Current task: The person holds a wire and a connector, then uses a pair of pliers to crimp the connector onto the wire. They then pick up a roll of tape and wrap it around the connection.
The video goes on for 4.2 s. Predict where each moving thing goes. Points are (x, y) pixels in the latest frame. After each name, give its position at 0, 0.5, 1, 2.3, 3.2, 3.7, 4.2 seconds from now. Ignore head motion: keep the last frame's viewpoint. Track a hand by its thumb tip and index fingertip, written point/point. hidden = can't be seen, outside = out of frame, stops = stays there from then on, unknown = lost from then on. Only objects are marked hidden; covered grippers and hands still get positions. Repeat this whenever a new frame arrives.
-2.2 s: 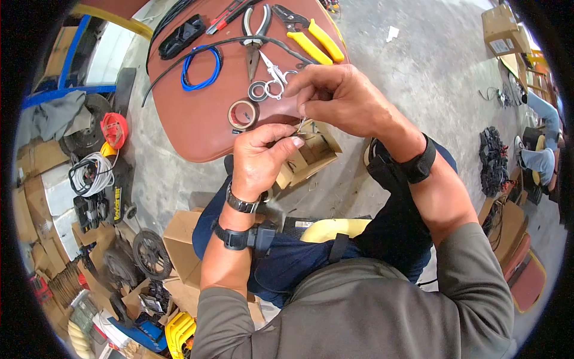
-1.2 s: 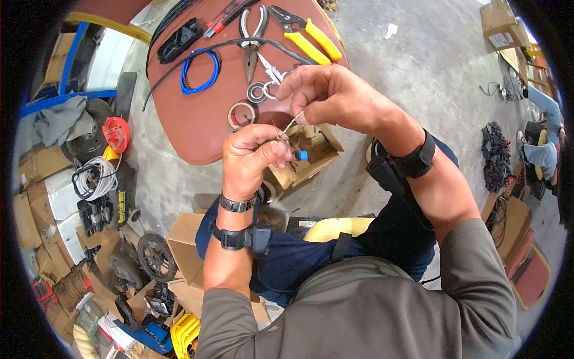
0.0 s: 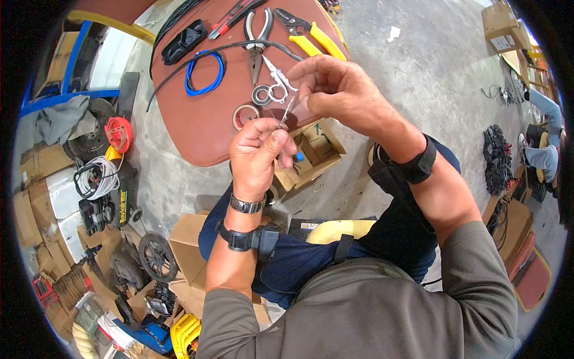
short black cable with blue connector and stripped wires: (281, 126) (292, 133) (293, 134) (285, 123) (287, 122) (293, 126) (298, 129)
left hand: (281, 131)/(283, 128) (297, 139)/(294, 132) (298, 139)/(296, 134) (280, 127)/(292, 132) (281, 126)/(290, 129) (288, 129)/(297, 134) (289, 131)/(298, 135)
right hand: (309, 104)/(290, 80) (305, 112)/(285, 88) (306, 113)/(281, 97) (302, 113)/(282, 99) (304, 112)/(283, 95) (305, 114)/(283, 99) (308, 111)/(289, 96)

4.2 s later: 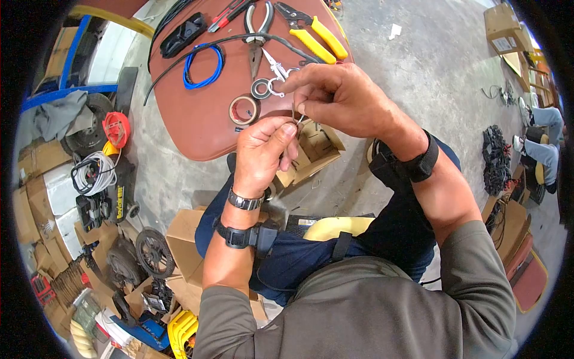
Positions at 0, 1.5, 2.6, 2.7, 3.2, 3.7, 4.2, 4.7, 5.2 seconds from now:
short black cable with blue connector and stripped wires: (298, 123) (297, 122) (291, 127) (290, 127) (285, 123) (290, 125) stops
left hand: (289, 125)/(298, 129) (297, 128)/(299, 125) (296, 134)/(294, 127) (295, 132)/(294, 126) (289, 127)/(290, 122) (293, 130)/(294, 125) (298, 134)/(295, 128) stops
right hand: (309, 104)/(289, 89) (309, 101)/(287, 88) (304, 102)/(288, 86) (303, 101)/(288, 86) (308, 100)/(289, 84) (307, 108)/(284, 88) (303, 111)/(283, 97) (303, 111)/(288, 101) (298, 109)/(286, 98)

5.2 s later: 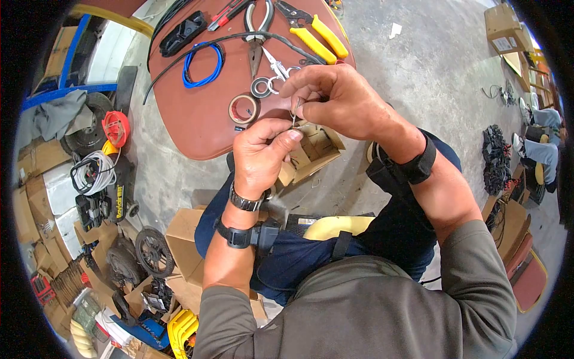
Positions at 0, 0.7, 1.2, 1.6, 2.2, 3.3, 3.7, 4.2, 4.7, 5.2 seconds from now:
short black cable with blue connector and stripped wires: (291, 128) (289, 120) (283, 117) (282, 116) (289, 118) (281, 115) stops
left hand: (296, 135)/(293, 129) (285, 126)/(296, 125) (276, 119)/(291, 126) (274, 116)/(286, 123) (282, 122)/(289, 124) (271, 116)/(285, 121) (270, 115)/(283, 117) stops
right hand: (298, 107)/(286, 97) (303, 108)/(282, 92) (303, 105)/(282, 91) (300, 105)/(285, 94) (311, 97)/(291, 79) (299, 110)/(279, 88) (301, 114)/(273, 81) (299, 112)/(273, 81) (295, 112)/(274, 80) (297, 108)/(277, 83)

